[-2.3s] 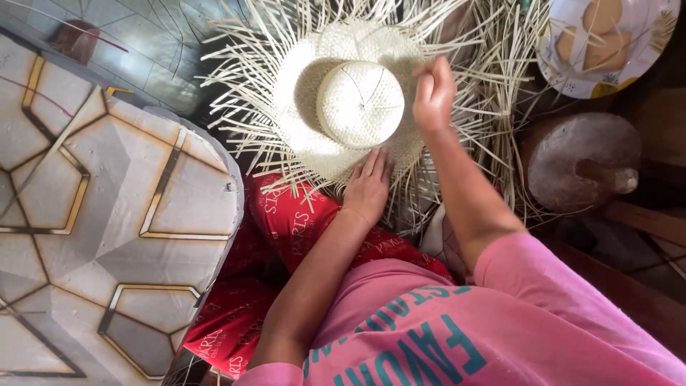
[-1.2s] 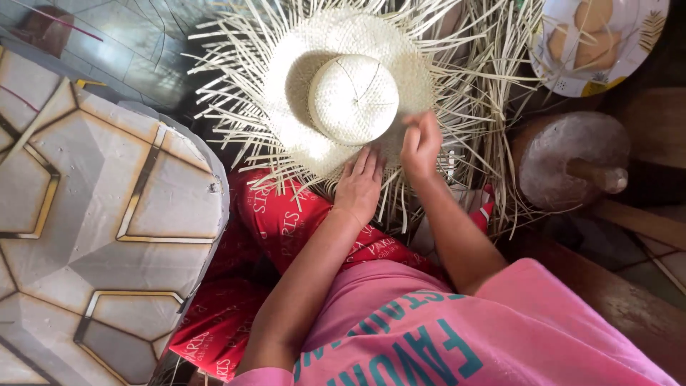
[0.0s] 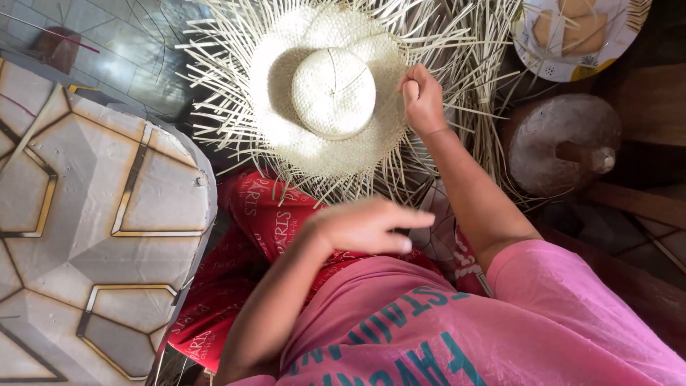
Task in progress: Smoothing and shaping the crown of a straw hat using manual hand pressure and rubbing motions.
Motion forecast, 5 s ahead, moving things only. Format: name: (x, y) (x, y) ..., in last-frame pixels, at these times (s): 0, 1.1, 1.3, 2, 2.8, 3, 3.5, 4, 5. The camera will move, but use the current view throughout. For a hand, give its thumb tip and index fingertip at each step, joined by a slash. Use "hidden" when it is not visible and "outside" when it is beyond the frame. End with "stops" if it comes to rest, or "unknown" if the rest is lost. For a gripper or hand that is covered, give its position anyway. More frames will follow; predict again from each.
woven straw hat with fringed brim: (330, 91) (337, 98) (339, 67) (348, 83) (348, 88) (348, 88) (350, 88) stops
left hand: (405, 238)/(427, 212) (378, 171)/(393, 164) (353, 151)/(359, 139) (368, 197)/(380, 158) (360, 199)/(379, 164) (357, 198)/(378, 162) (360, 191)/(378, 163) (358, 190)/(379, 162) (371, 186)/(382, 164)
right hand: (413, 87)/(405, 90) (402, 75)/(391, 79) (405, 72)/(398, 81) (398, 129)/(388, 129) (405, 84)/(397, 84) (406, 99)/(397, 96) (414, 78)/(407, 79) stops

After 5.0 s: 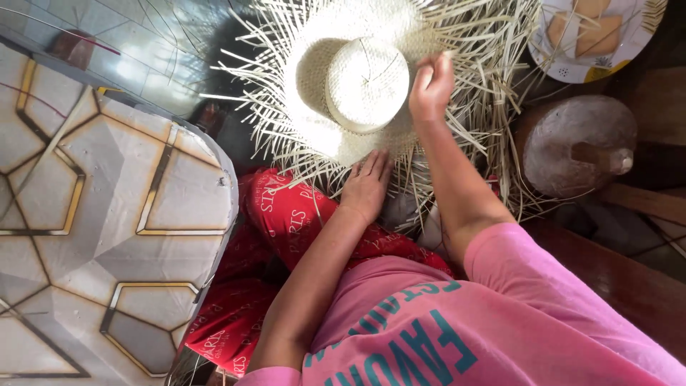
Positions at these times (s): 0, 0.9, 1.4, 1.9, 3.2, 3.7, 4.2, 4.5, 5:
left hand: (382, 184)/(392, 162) (380, 184)/(392, 158) (381, 183)/(393, 159) (391, 159)/(409, 139) (410, 189)/(422, 173) (408, 191)/(416, 181) (399, 194)/(419, 174) (391, 197)/(416, 178) (393, 197)/(417, 175)
right hand: (425, 72)/(418, 73) (412, 118)/(404, 118) (406, 125)/(398, 125) (435, 48)/(428, 51) (421, 85)/(413, 86) (414, 109)/(406, 110) (418, 102)/(411, 104) (412, 110)/(403, 110) (415, 95)/(407, 97)

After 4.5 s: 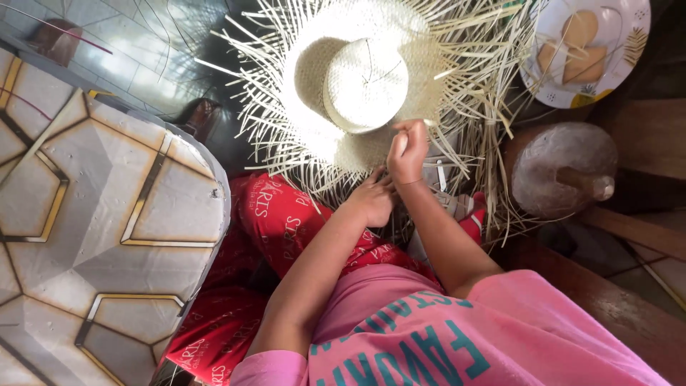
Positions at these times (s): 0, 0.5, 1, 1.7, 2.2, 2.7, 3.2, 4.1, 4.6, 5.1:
woven straw hat with fringed brim: (363, 84) (364, 81) (362, 95) stops
left hand: (383, 209)/(409, 192) (385, 209)/(409, 188) (383, 218)/(396, 203) (390, 158)/(416, 158) (413, 170)/(421, 161) (408, 201)/(417, 192) (394, 209)/(411, 192) (398, 206)/(408, 195) (397, 205)/(408, 193) (396, 203)/(412, 186)
right hand: (408, 125)/(399, 125) (412, 111)/(404, 112) (431, 87)/(422, 95) (408, 79)/(398, 88) (407, 81)/(395, 86) (414, 109)/(406, 111) (427, 88)/(420, 89) (414, 129)/(407, 131) (420, 120)/(410, 118) (432, 89)/(424, 87)

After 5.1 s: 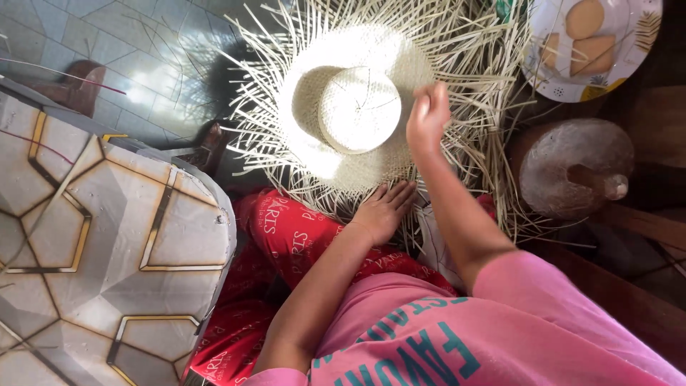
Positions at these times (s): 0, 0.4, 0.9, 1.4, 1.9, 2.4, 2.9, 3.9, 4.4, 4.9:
woven straw hat with fringed brim: (358, 108) (359, 105) (351, 116) (350, 119) (352, 126) (351, 123) (351, 125) (354, 119) (355, 116) (354, 112)
left hand: (400, 214)/(416, 196) (393, 215)/(414, 194) (405, 208)/(443, 194) (401, 184)/(443, 146) (420, 218)/(424, 214) (423, 213)/(424, 205) (412, 230)/(427, 200) (412, 219)/(432, 197) (410, 215)/(430, 194) (417, 213)/(429, 195)
right hand: (425, 101)/(417, 100) (434, 63)/(423, 64) (430, 68)/(423, 71) (432, 71)/(421, 71) (411, 143)/(404, 144) (414, 131)/(406, 130) (416, 107)/(409, 109) (438, 86)/(429, 84) (442, 76)/(434, 80) (431, 104)/(420, 105)

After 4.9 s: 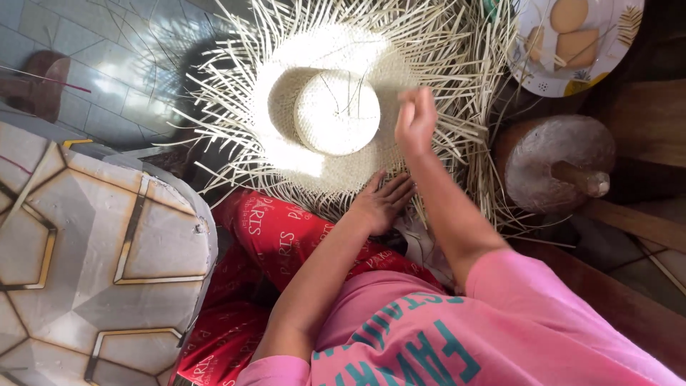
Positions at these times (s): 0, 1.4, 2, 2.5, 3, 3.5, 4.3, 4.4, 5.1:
left hand: (401, 211)/(414, 193) (397, 214)/(414, 194) (360, 211)/(376, 175) stops
right hand: (413, 102)/(402, 103) (401, 115)/(389, 115) (402, 79)/(392, 79) (395, 124)/(387, 126) (394, 124)/(387, 128) (393, 141)/(384, 141) (411, 74)/(400, 73) (410, 64)/(401, 68) (392, 126)/(394, 116)

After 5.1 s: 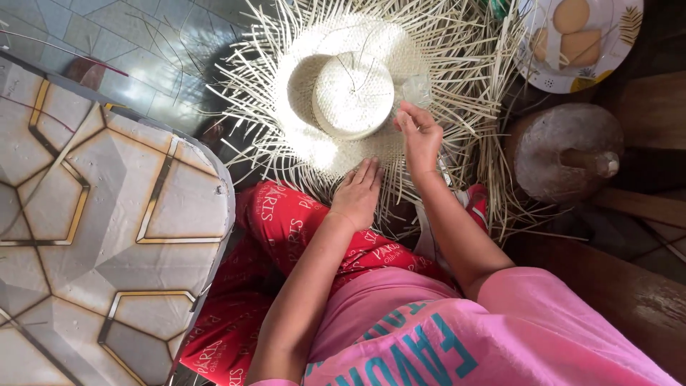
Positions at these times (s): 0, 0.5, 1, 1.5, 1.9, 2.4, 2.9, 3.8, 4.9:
left hand: (367, 204)/(381, 169) (366, 205)/(381, 170) (367, 204)/(381, 171) (368, 203)/(381, 171) (367, 205)/(381, 173) (380, 189)/(393, 160) (377, 190)/(390, 162) stops
right hand: (399, 113)/(402, 104) (394, 106)/(393, 106) (410, 108)/(408, 108) (412, 108)/(411, 118) (412, 70)/(409, 79) (409, 99)/(398, 106) (416, 59)/(406, 65) (409, 112)/(398, 117) (407, 117)/(398, 124)

